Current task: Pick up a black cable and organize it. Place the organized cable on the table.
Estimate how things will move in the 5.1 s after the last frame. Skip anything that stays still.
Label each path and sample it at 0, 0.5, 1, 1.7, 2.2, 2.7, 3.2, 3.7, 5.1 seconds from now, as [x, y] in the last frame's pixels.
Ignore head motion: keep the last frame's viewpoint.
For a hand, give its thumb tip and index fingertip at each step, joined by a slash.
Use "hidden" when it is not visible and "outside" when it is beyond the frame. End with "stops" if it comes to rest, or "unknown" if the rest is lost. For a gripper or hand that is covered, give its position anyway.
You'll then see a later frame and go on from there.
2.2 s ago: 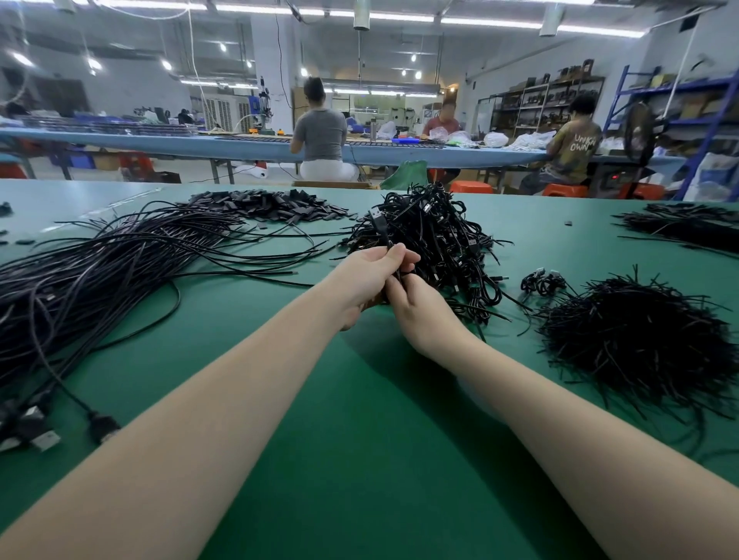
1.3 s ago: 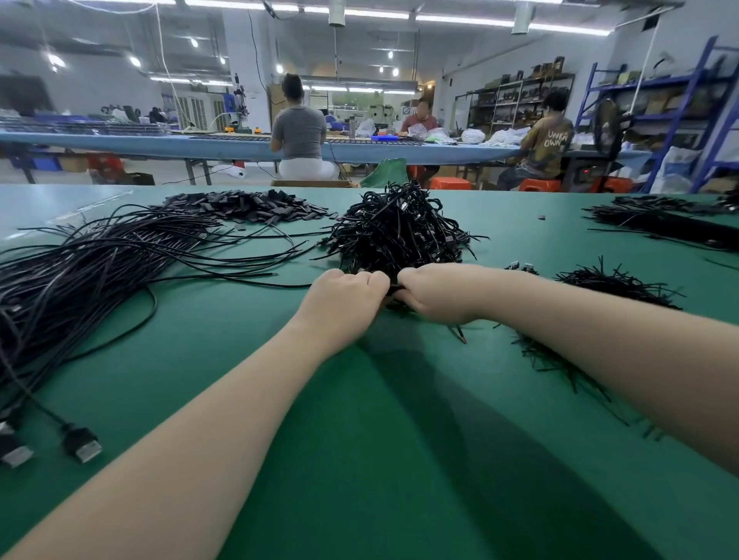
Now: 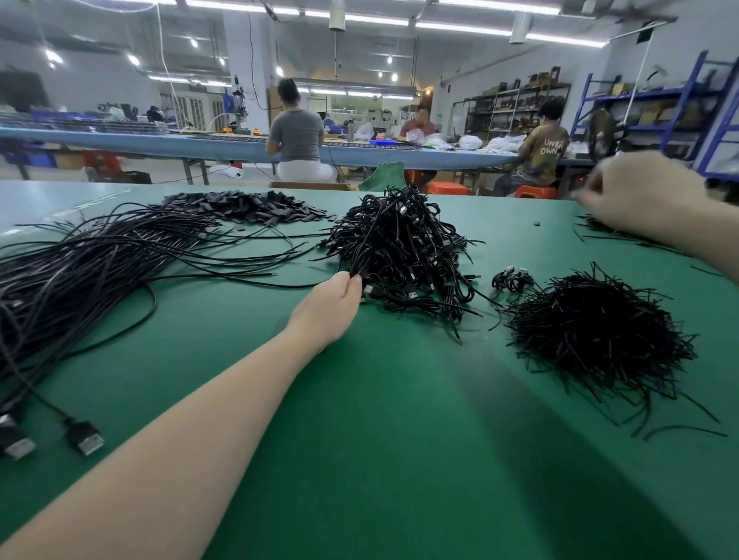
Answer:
black USB cable: [356, 270] [378, 278] [418, 297] [366, 268] [367, 272] [363, 272] [355, 273] [353, 286] [360, 267]
black twist tie: [574, 194] [377, 267] [412, 284] [367, 274] [367, 281] [367, 272] [360, 268] [367, 269] [373, 276]
left hand: [356, 274]/[344, 300] [387, 283]/[367, 301] [405, 294]/[393, 296] [361, 264]/[369, 274] [362, 259]/[364, 284] [354, 287]/[363, 265] [351, 264]/[361, 255] [367, 275]/[369, 267] [363, 275]/[378, 262]
right hand: [574, 188]/[599, 203] [372, 258]/[379, 259] [405, 280]/[423, 285] [367, 273]/[363, 282] [375, 275]/[377, 283] [375, 264]/[376, 273] [373, 275]/[376, 276] [371, 271]/[367, 274] [380, 268]/[380, 274]

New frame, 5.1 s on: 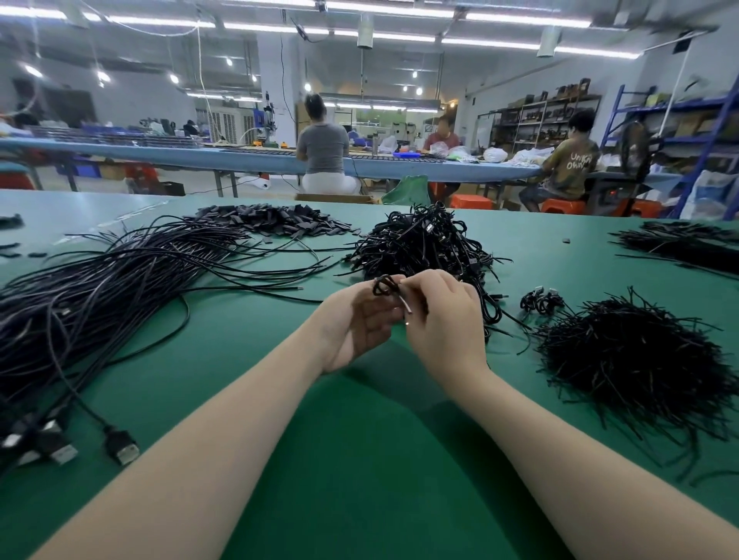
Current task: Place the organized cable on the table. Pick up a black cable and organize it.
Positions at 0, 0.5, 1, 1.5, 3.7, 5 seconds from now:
black USB cable: [388, 286] [388, 310] [417, 193] hidden hidden hidden
black twist tie: [401, 296] [393, 294] [418, 164] hidden hidden hidden
black USB cable: [51, 346] [51, 346] [51, 346] [51, 346] [402, 150] [388, 403]
left hand: [390, 294]/[406, 281] [396, 288]/[397, 305] [356, 298]/[370, 297] [343, 305]/[348, 306] [398, 107]/[392, 118] [372, 160]/[360, 172]
right hand: [408, 287]/[408, 294] [403, 298]/[404, 302] [434, 170]/[430, 184] [375, 334]/[369, 323] [402, 256]/[400, 244] [405, 288]/[431, 315]

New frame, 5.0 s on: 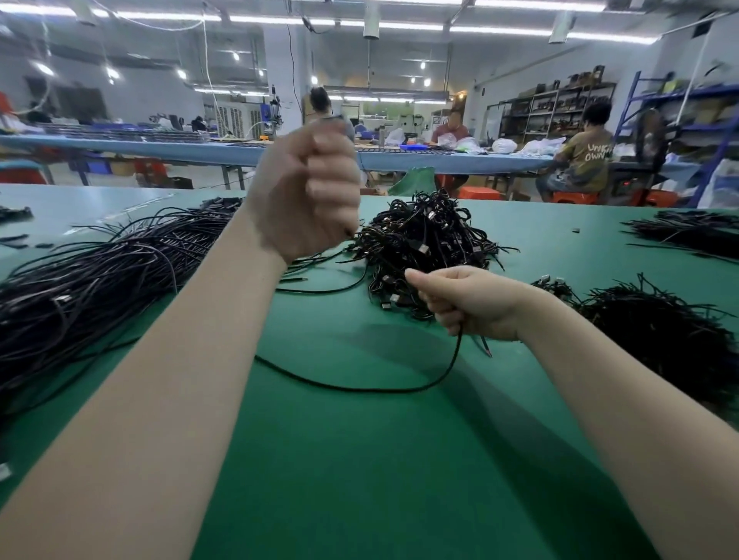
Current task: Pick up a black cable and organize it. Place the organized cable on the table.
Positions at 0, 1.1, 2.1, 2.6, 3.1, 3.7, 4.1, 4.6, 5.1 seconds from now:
black USB cable: [381, 389] [340, 212] [386, 289] [401, 280] [418, 274] [428, 303] [408, 289] [375, 273] [381, 282]
left hand: [366, 139]/[351, 149] [357, 137]/[363, 150] [402, 248]/[409, 262] [413, 250]/[422, 265] [428, 257]/[445, 283] [418, 302]/[412, 295] [399, 296]/[384, 306] [378, 278]/[367, 308] [386, 284]/[377, 307]
right hand: [403, 273]/[429, 301] [405, 270]/[419, 306] [400, 287]/[393, 292] [404, 275]/[394, 302] [415, 286]/[411, 297] [424, 302]/[446, 317] [463, 293]/[461, 252] [591, 316]/[586, 312] [436, 263]/[438, 262]

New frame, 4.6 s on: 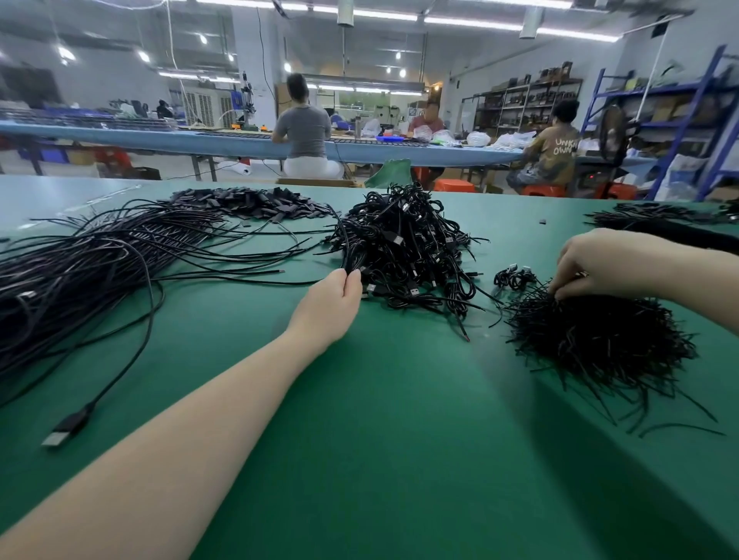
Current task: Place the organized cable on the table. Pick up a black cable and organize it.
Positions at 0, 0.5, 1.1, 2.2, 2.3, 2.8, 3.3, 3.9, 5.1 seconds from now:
black USB cable: [351, 263] [357, 273] [370, 281] [365, 260] [357, 260] [360, 261] [366, 263] [373, 279] [365, 282]
black twist tie: hidden [406, 247] [375, 268] [372, 271] [362, 274] [364, 272] [372, 278] [377, 276] [343, 295]
left hand: [354, 268]/[344, 298] [362, 274]/[354, 297] [379, 287]/[359, 302] [363, 257]/[357, 282] [356, 258]/[355, 281] [361, 264]/[361, 277] [368, 270]/[367, 277] [373, 263]/[370, 286] [361, 278]/[374, 274]
right hand: [551, 300]/[547, 297] [408, 252]/[410, 251] [380, 262]/[378, 264] [374, 266]/[379, 273] [368, 273]/[370, 281] [364, 274]/[361, 284] [370, 277]/[364, 284] [383, 275]/[386, 282] [382, 278]/[380, 279]

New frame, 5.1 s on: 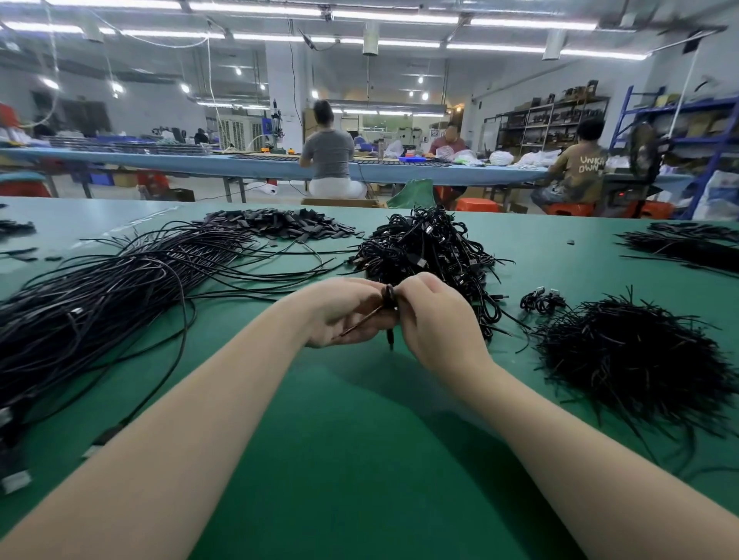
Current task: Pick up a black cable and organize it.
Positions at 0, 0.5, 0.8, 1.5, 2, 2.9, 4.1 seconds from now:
black USB cable: [389, 305] [381, 314] [398, 303] [390, 307] [384, 290] hidden hidden
black twist tie: [367, 318] [400, 295] [402, 295] [399, 291] [351, 295] hidden hidden
black USB cable: [185, 314] [185, 314] [185, 314] [185, 314] [185, 314] hidden [363, 400]
left hand: [385, 301]/[398, 297] [398, 291]/[395, 286] [387, 292]/[404, 283] [386, 300]/[401, 278] [392, 289]/[397, 295] [317, 324]/[330, 312] [395, 224]/[379, 234]
right hand: [406, 302]/[404, 302] [411, 298]/[402, 299] [415, 297]/[406, 292] [407, 292]/[401, 294] [412, 289]/[410, 291] [370, 344]/[364, 327] [420, 243]/[414, 250]

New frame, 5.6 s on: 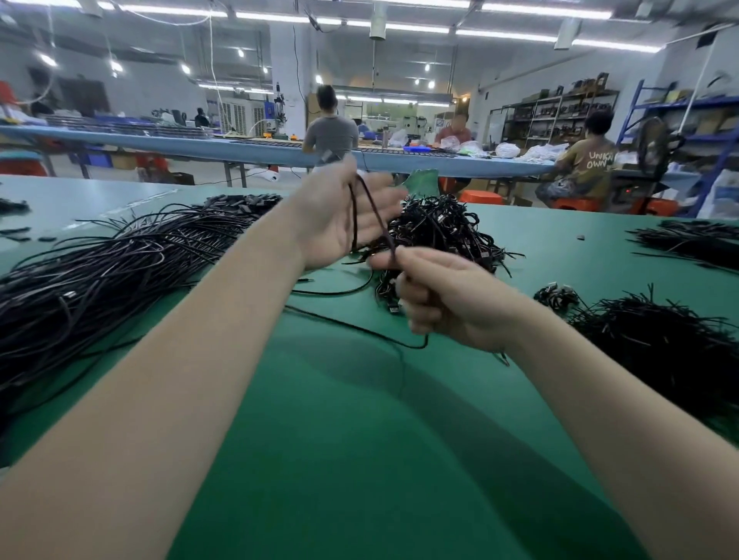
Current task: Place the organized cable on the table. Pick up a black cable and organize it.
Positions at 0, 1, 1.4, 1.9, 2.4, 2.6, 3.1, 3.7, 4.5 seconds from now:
black USB cable: [381, 225] [396, 262] [383, 223] [395, 272] [404, 272] [421, 276] [418, 298] [396, 285] [390, 283]
left hand: [361, 162]/[405, 188] [410, 228]/[430, 271] [390, 165]/[409, 179] [397, 224]/[406, 253] [409, 238]/[420, 263] [422, 247]/[438, 280] [407, 303]/[412, 275] [391, 288]/[373, 310] [391, 288]/[375, 312]
right hand: [397, 255]/[368, 268] [430, 219]/[421, 245] [393, 265]/[377, 290] [406, 279]/[398, 274] [385, 275]/[392, 296] [414, 275]/[408, 302] [413, 299]/[419, 316] [583, 315]/[559, 279] [599, 327]/[592, 325]

